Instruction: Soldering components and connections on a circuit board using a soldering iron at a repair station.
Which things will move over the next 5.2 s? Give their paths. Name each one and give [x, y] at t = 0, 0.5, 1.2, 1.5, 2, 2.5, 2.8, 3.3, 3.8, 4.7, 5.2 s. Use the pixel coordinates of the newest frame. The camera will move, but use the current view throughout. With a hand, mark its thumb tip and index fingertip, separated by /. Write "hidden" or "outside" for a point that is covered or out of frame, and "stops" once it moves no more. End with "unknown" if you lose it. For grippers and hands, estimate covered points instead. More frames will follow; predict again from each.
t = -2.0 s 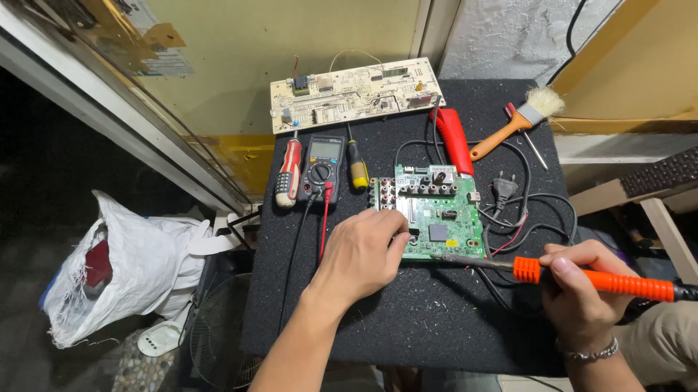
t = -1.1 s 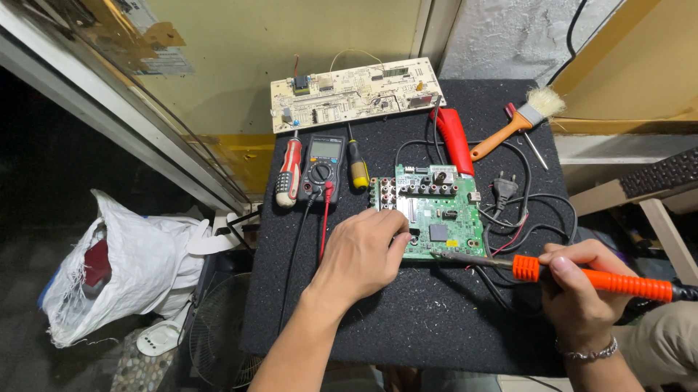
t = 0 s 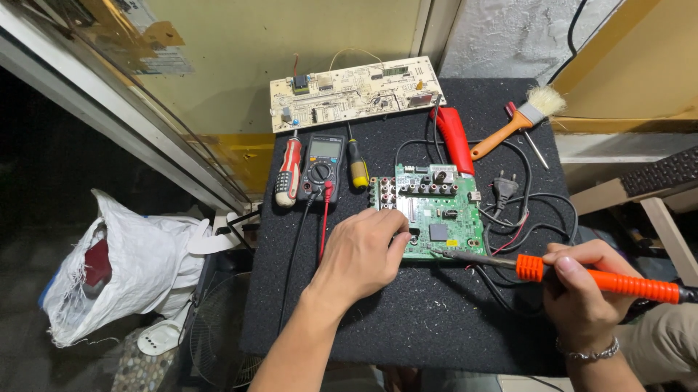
orange soldering iron: [567, 274] [566, 274] [567, 275] [571, 276] [619, 264] [673, 250] outside [631, 299] [648, 292] [644, 299] [646, 301]
small notched green circuit board: [438, 213] [438, 213] [439, 213] [439, 214] [444, 222] [439, 212] [439, 212] [439, 212] [433, 208] [406, 158] [406, 158]
green circuit board with silver heatsink: [386, 196] [386, 196] [386, 196] [386, 196] [386, 196] [386, 196] [386, 196] hidden hidden [425, 214] [419, 226]
left hand: [404, 236]/[398, 236] [404, 235]/[398, 237] [405, 236]/[399, 237] [405, 236]/[398, 238] [403, 238]/[402, 232] [376, 282]/[370, 275] [373, 286]/[360, 288] [418, 222]/[408, 197] [426, 183]/[408, 175] [401, 244]/[404, 228] [399, 253]/[400, 252]

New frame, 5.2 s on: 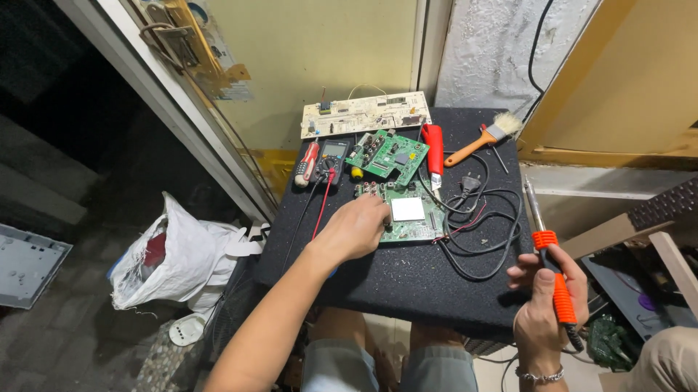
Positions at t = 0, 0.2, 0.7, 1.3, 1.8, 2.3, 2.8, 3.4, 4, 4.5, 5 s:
orange soldering iron: [549, 254] [547, 254] [549, 255] [549, 257] [546, 255] [544, 257] [547, 258] [523, 250] [486, 240] [496, 242] [495, 242]
green circuit board with silver heatsink: [401, 212] [406, 212] [402, 211] [400, 212] [401, 213] [401, 213] [401, 213] [401, 213] [403, 227] [375, 252] [373, 250]
blue solder wire spool: [325, 261] [325, 261] [325, 261] [325, 261] [325, 261] [325, 261] [330, 265] [369, 227] [367, 242] [337, 282] [382, 289]
left hand: [379, 223]/[381, 223] [412, 234]/[410, 222] [422, 232]/[421, 244] [420, 243]/[419, 247] [216, 318]/[215, 330] [236, 344]/[223, 342] [350, 263]/[331, 242] [376, 230]/[375, 221] [380, 248]/[371, 241] [358, 279]/[344, 278] [386, 285]/[375, 283]
right hand: [548, 268]/[555, 248] [549, 269]/[555, 248] [549, 270]/[554, 250] [551, 273]/[555, 251] [549, 273]/[555, 252] [546, 273]/[551, 253] [549, 273]/[555, 253] [505, 270]/[515, 245] [464, 277]/[475, 239] [475, 270]/[483, 237] [478, 270]/[482, 238]

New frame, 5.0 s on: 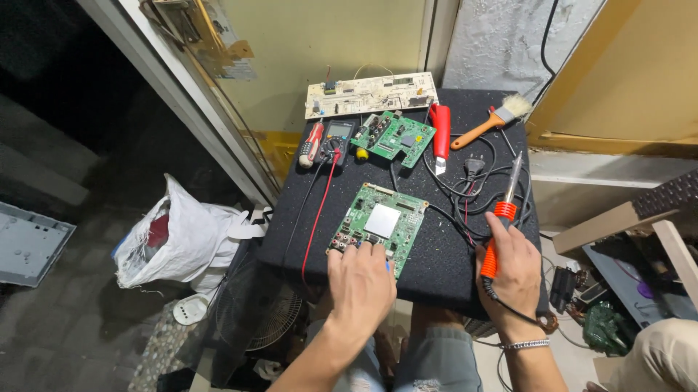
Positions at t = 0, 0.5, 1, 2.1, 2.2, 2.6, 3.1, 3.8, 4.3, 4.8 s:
orange soldering iron: [503, 220] [482, 188] [519, 203] [511, 204] [510, 203] [506, 211] [501, 216] stops
blue solder wire spool: [387, 266] [377, 257] [367, 248] [384, 197] [385, 198] [385, 207] stops
left hand: [391, 262]/[380, 260] [382, 257]/[373, 259] [380, 235]/[373, 240] [391, 171]/[386, 176] [393, 169]/[386, 174] [395, 172]/[384, 176] stops
right hand: [484, 249]/[489, 216] [482, 221]/[470, 186] [491, 228]/[504, 204] [515, 190]/[509, 199] [515, 189]/[509, 199] [513, 197]/[506, 207] [505, 202]/[500, 210] stops

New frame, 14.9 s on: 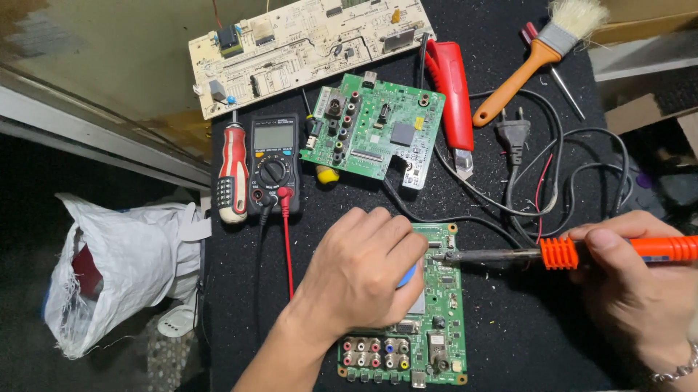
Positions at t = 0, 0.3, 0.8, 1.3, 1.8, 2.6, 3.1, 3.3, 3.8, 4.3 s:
orange soldering iron: [581, 253] [584, 252] [578, 251] [578, 251] [577, 252] [576, 251] [586, 251] [588, 257] [581, 264] [578, 267]
right hand: [595, 228]/[583, 241] [599, 227]/[585, 236] [592, 229]/[578, 236] [591, 227]/[578, 236] [590, 228]/[576, 237] [590, 227]/[577, 237] [603, 228]/[587, 236] [607, 235]/[592, 242] [596, 247]/[584, 250] [593, 254]/[583, 253]

